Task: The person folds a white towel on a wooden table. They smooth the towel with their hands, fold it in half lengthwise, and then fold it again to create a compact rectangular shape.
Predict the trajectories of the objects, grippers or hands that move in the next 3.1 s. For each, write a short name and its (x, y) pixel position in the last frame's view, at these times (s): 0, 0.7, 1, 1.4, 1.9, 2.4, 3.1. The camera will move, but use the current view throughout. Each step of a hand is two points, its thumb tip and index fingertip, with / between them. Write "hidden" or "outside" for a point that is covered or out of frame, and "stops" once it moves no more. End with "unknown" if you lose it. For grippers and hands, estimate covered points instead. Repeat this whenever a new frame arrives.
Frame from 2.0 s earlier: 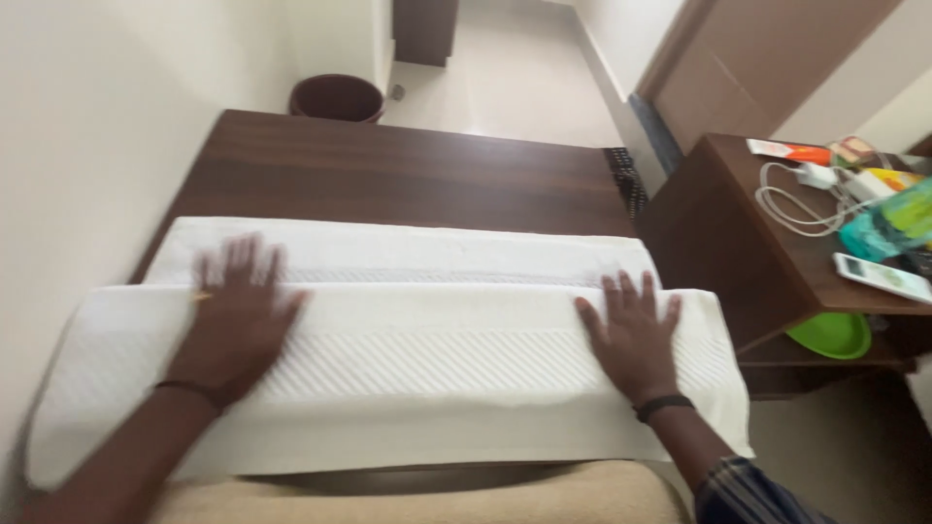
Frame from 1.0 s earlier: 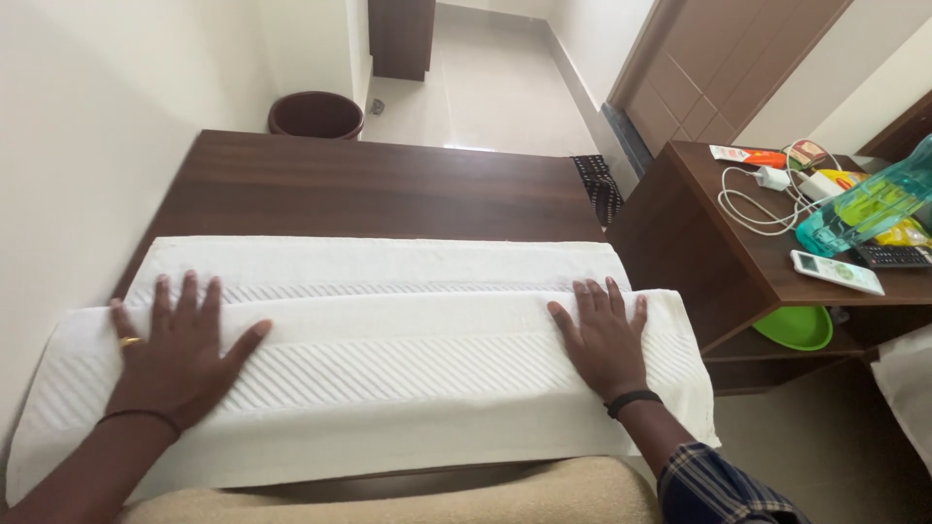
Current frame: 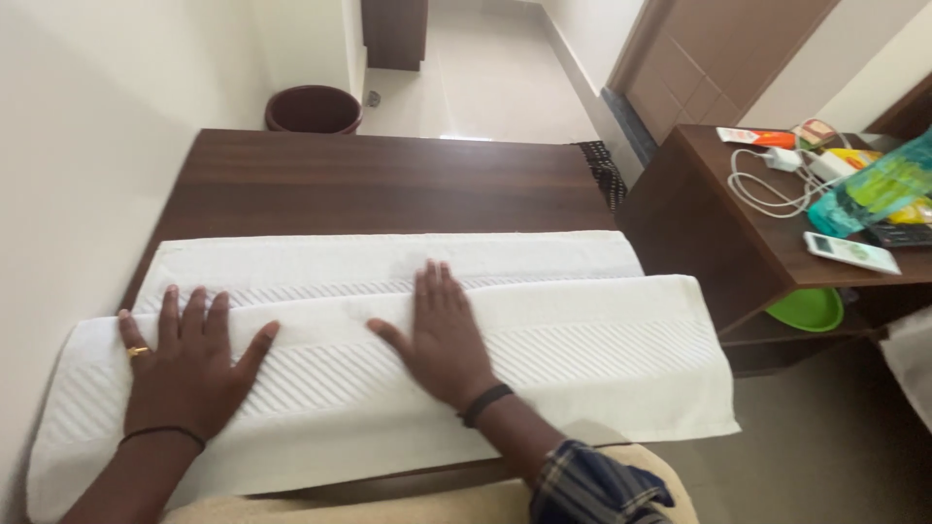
left hand: (266, 332)/(215, 295) (253, 331)/(202, 291) (213, 323)/(139, 309) (207, 321)/(140, 308) (207, 322)/(149, 317) (203, 322)/(151, 325) (203, 323)/(143, 317)
right hand: (374, 326)/(424, 269) (602, 313)/(625, 276) (604, 309)/(626, 277) stops

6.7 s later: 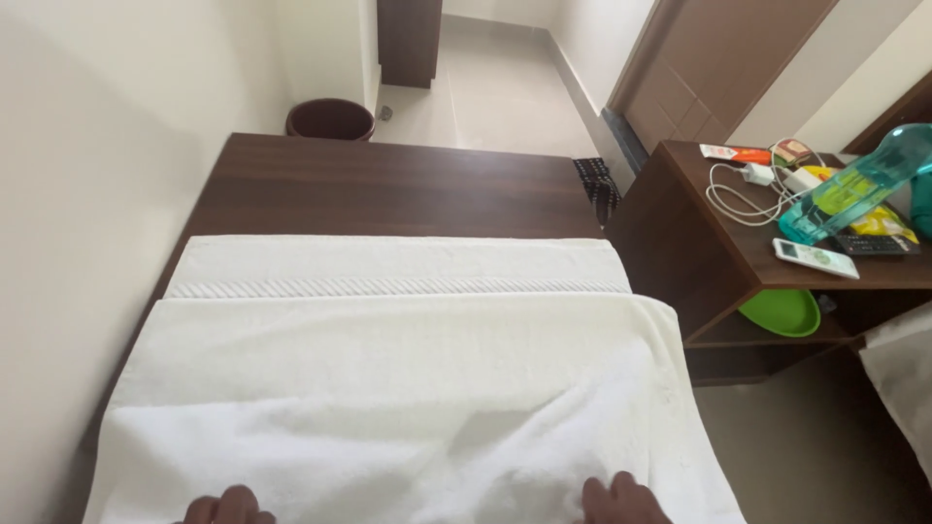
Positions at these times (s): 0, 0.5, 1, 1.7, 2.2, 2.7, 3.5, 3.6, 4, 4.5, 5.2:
white towel: (405, 386) (400, 377) (395, 365) (389, 294) (392, 274) (396, 269) (391, 276) (396, 277) (386, 278) (386, 274) (394, 289)

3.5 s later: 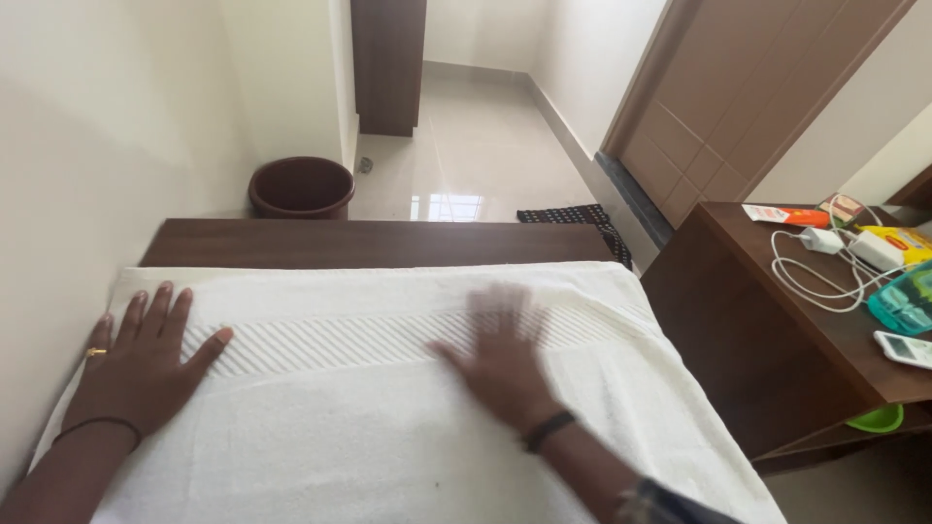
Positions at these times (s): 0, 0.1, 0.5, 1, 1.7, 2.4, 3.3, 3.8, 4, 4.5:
white towel: (393, 400) (400, 400) (386, 399) (387, 396) (398, 421) (402, 413) (393, 387) (387, 383) stops
left hand: (226, 341)/(180, 292) (227, 343)/(183, 293) (214, 350)/(170, 301) (189, 346)/(155, 309) (198, 437)/(148, 392) (190, 413)/(122, 375) (228, 320)/(166, 284) (232, 317)/(169, 284) (229, 321)/(164, 287) (228, 321)/(162, 286)
right hand: (430, 352)/(469, 296) (346, 366)/(388, 298) (456, 328)/(488, 283) (578, 321)/(587, 283) (551, 346)/(577, 304) (550, 345)/(577, 306) (552, 343)/(581, 306) (322, 358)/(375, 305) (392, 327)/(434, 283) (583, 300)/(614, 272)

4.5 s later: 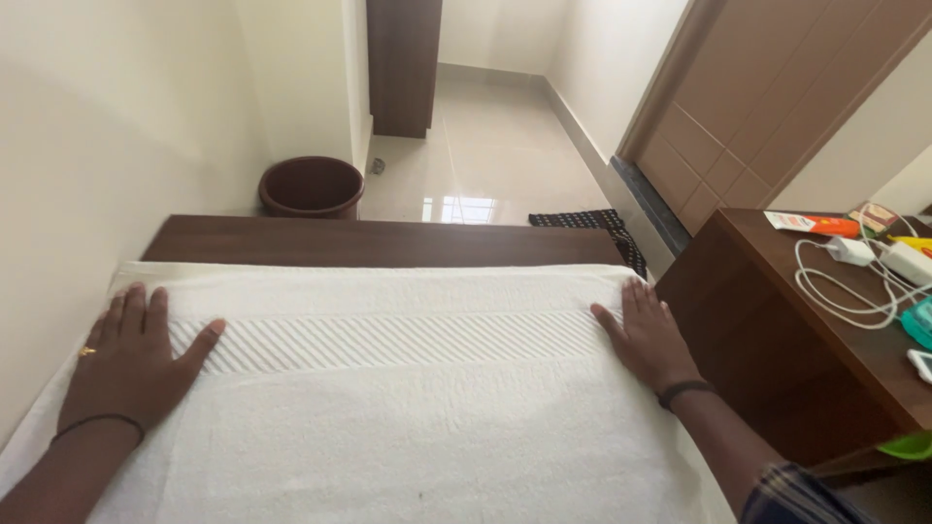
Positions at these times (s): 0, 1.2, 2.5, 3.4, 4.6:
left hand: (219, 327)/(151, 289) (226, 325)/(158, 290) (391, 326)/(355, 277) (212, 324)/(174, 276) (208, 326)/(169, 289)
right hand: (594, 311)/(626, 281) (348, 315)/(393, 262) (535, 308)/(559, 275) (530, 311)/(563, 278) (582, 325)/(604, 287)

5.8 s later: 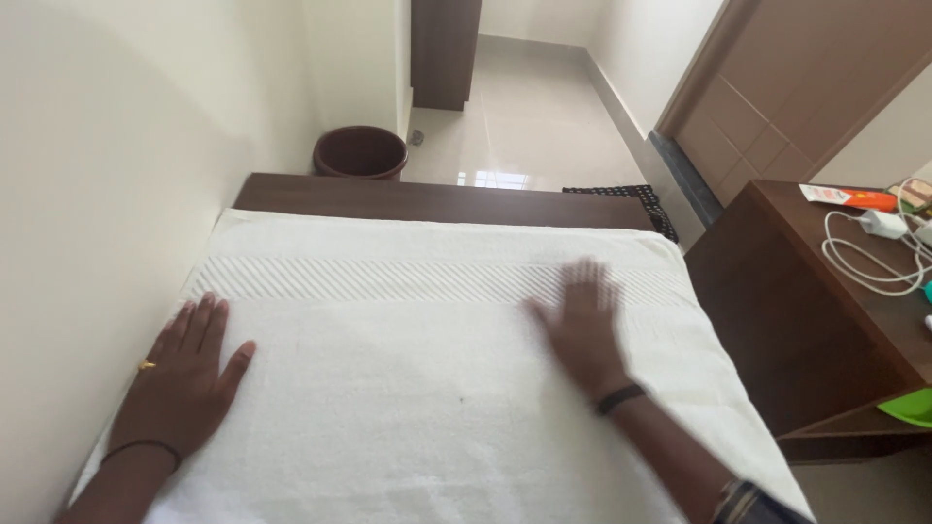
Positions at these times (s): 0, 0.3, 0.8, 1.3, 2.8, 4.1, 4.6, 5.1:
white towel: (443, 378) (442, 383) (428, 395) (428, 395) (438, 412) (418, 394) (416, 395) (428, 376)
left hand: (250, 348)/(220, 298) (249, 345)/(216, 297) (247, 350)/(216, 298) (272, 343)/(231, 302) (226, 418)/(192, 358) (630, 396)/(601, 335) (388, 325)/(354, 278) (289, 319)/(237, 276)
right hand: (531, 308)/(570, 264) (358, 399)/(397, 324) (610, 362)/(634, 315) (648, 362)/(670, 318) (395, 484)/(442, 390) (669, 448)/(700, 393) (667, 450)/(697, 395) (571, 419)/(622, 359)

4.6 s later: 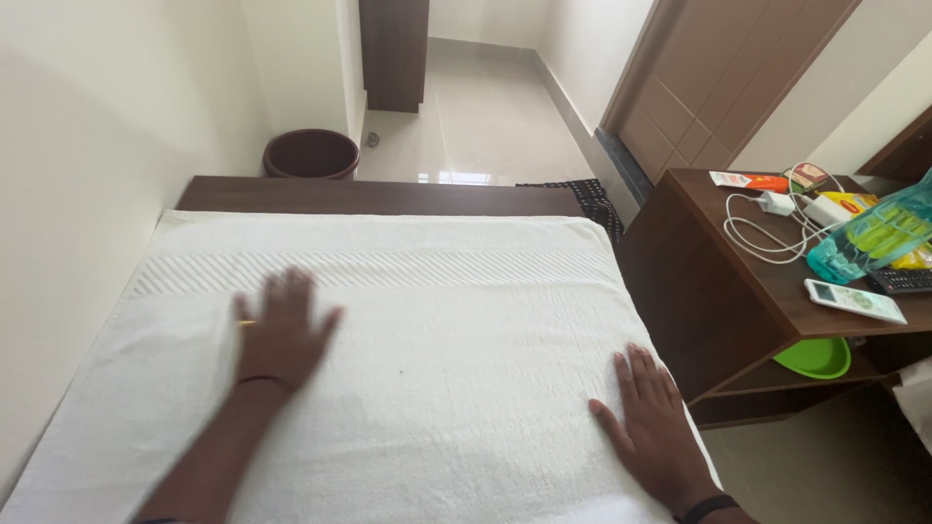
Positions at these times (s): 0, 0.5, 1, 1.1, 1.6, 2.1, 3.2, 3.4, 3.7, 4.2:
white towel: (367, 374) (377, 356) (373, 347) (372, 348) (366, 361) (365, 361) (376, 316) (376, 316) (382, 318) (370, 315)
left hand: (339, 313)/(304, 271) (241, 312)/(187, 275) (235, 317)/(167, 285) (233, 317)/(165, 284) (278, 304)/(205, 279) (486, 304)/(448, 258) (222, 286)/(181, 250) (222, 288)/(180, 249) (225, 288)/(190, 252) (376, 248)/(353, 216)
right hand: (597, 405)/(623, 355) (510, 384)/(554, 327) (355, 326)/(398, 273) (413, 311)/(451, 264) (535, 305)/(568, 271) (536, 307)/(568, 273) (399, 261)/(428, 227) (480, 252)/(507, 224) (528, 257)/(554, 227) (522, 256)/(548, 227)

